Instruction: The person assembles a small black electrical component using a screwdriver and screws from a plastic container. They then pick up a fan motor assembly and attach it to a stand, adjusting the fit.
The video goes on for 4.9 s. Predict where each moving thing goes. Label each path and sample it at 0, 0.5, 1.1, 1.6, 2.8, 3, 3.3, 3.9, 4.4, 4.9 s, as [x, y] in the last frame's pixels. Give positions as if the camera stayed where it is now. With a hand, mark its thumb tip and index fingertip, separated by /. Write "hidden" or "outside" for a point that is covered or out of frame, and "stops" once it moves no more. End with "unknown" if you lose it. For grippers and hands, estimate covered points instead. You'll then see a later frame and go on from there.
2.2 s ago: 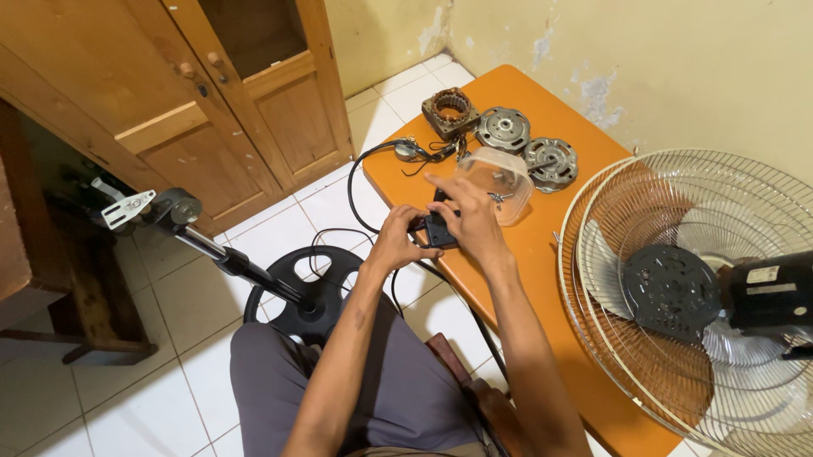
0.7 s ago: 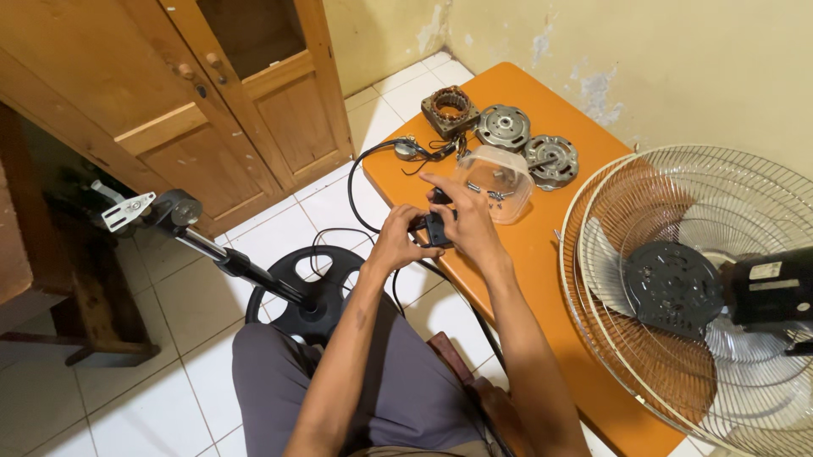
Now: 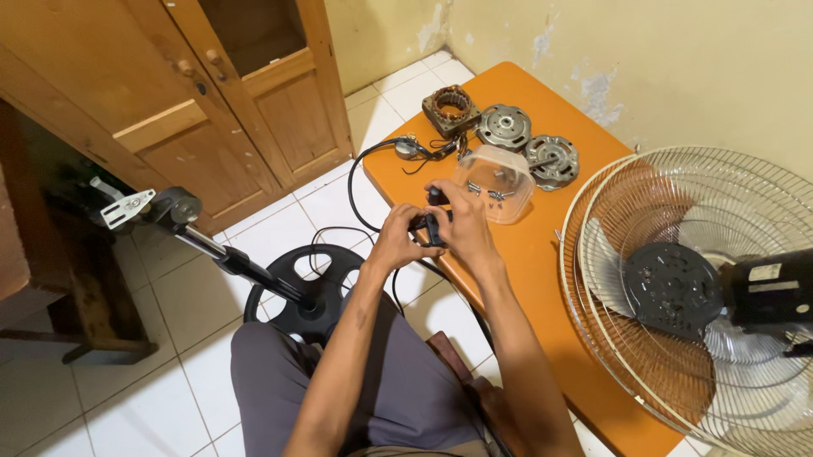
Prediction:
right hand: [432, 206]/[431, 186] [427, 213]/[430, 196] [423, 220]/[423, 198] [434, 213]/[429, 196] [420, 211]/[434, 194] [422, 213]/[433, 203] [415, 212]/[440, 210] [424, 214]/[429, 202] [433, 208]/[430, 193] [421, 210]/[439, 206]

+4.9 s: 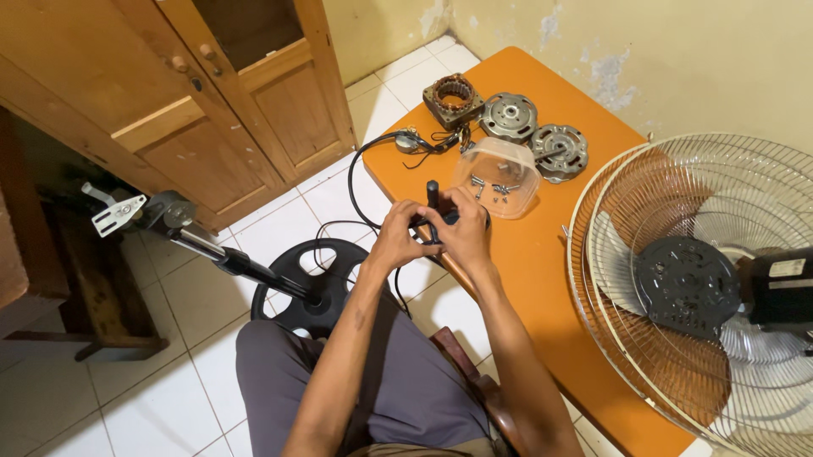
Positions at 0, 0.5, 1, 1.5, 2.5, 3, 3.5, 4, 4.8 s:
black plastic switch housing: [441, 225] [439, 225] [438, 229] [458, 223] [495, 216] stops
black-handled screwdriver: [432, 199] [436, 201] [444, 197] [521, 198] [497, 214] stops
left hand: [440, 250]/[425, 213] [441, 251]/[427, 215] [439, 249]/[422, 212] [450, 251]/[430, 196] [491, 215]/[489, 193] stops
right hand: [422, 207]/[440, 202] [424, 209]/[443, 208] [422, 206]/[450, 205] [508, 212]/[513, 202] [500, 226]/[511, 185] [496, 228]/[501, 183] [497, 229]/[508, 185] [497, 225]/[506, 188] [498, 224]/[498, 182]

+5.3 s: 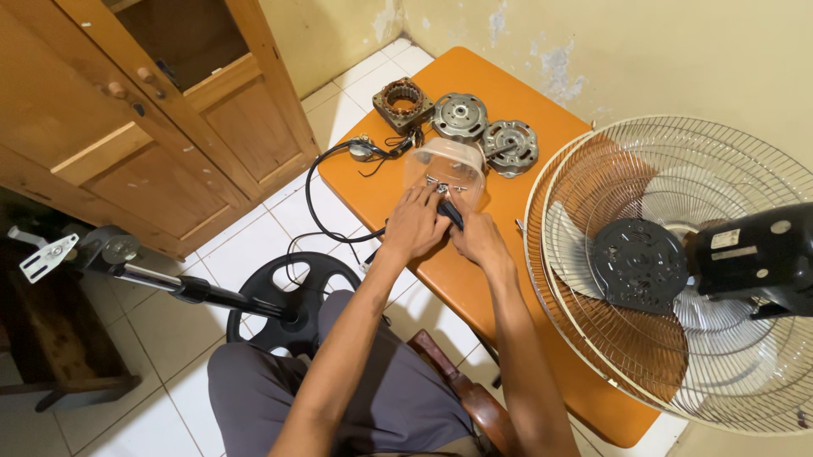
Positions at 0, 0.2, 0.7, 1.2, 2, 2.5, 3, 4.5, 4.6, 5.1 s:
black plastic switch housing: [425, 232] [425, 232] [425, 232] [425, 232] [425, 232] [425, 232] [425, 232] [425, 232] [425, 232] [398, 245]
black-handled screwdriver: [452, 213] [452, 212] [454, 214] [453, 214] [452, 213] [450, 211] [453, 214] [422, 236] [420, 238] [455, 200]
left hand: [447, 216]/[440, 192] [446, 215]/[437, 185] [445, 217]/[433, 181] [446, 216]/[432, 186] [445, 216]/[431, 186] [445, 215]/[433, 184] [446, 215]/[436, 177] [400, 200]/[398, 194] [394, 203]/[391, 194] [381, 225]/[383, 217]
right hand: [453, 227]/[452, 186] [452, 226]/[448, 188] [455, 227]/[450, 182] [458, 225]/[443, 185] [456, 223]/[443, 186] [458, 224]/[443, 184] [455, 228]/[447, 177] [408, 247]/[409, 199] [406, 250]/[405, 203] [442, 206]/[438, 191]

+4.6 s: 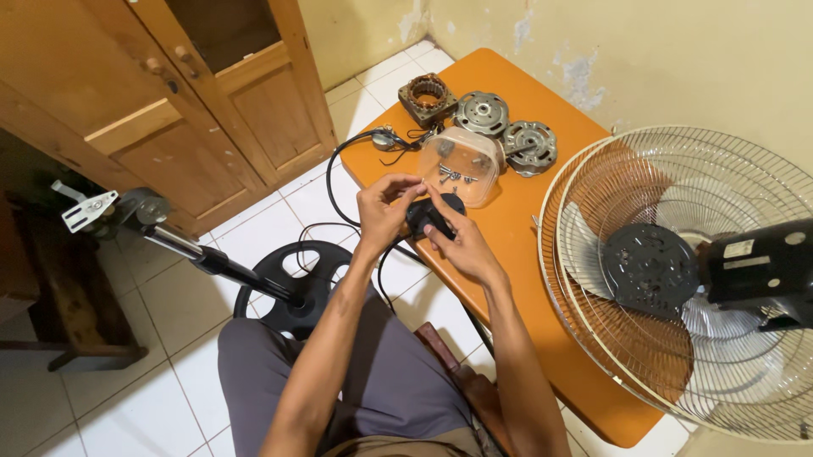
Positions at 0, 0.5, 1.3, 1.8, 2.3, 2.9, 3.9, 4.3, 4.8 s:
black plastic switch housing: [432, 215] [432, 213] [430, 213] [430, 215] [419, 222] stops
black-handled screwdriver: [441, 223] [478, 189] [474, 192] [467, 190] [441, 197] [425, 201] [419, 202] stops
left hand: [419, 188]/[416, 179] [404, 208]/[407, 201] [406, 230]/[419, 216] [401, 229]/[416, 199] [413, 246]/[416, 206] [418, 243]/[413, 206] [418, 235]/[409, 218] [418, 229]/[412, 217] [414, 227]/[413, 212]
right hand: [426, 234]/[428, 189] [465, 193]/[462, 180] [462, 197]/[460, 181] [451, 194]/[456, 177] [426, 202]/[434, 181] [411, 213]/[416, 197] stops

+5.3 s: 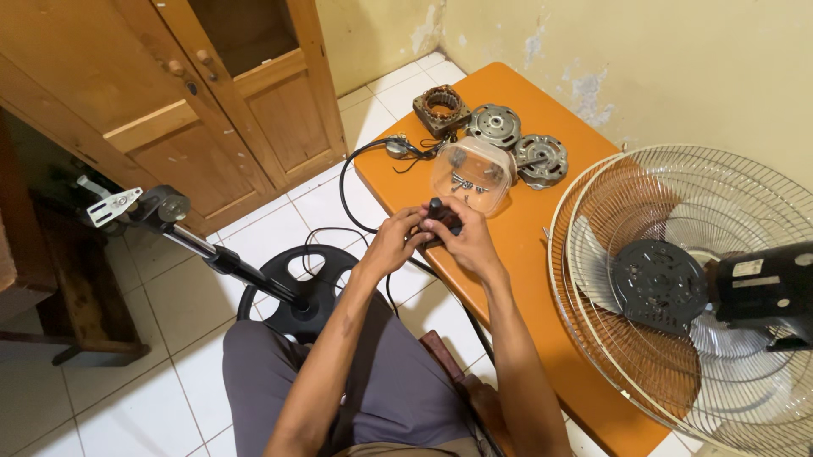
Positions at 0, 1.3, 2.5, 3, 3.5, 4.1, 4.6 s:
left hand: [430, 235]/[427, 215] [436, 243]/[437, 211] stops
right hand: [424, 222]/[426, 208] [427, 216]/[440, 206] [430, 214]/[441, 204] stops

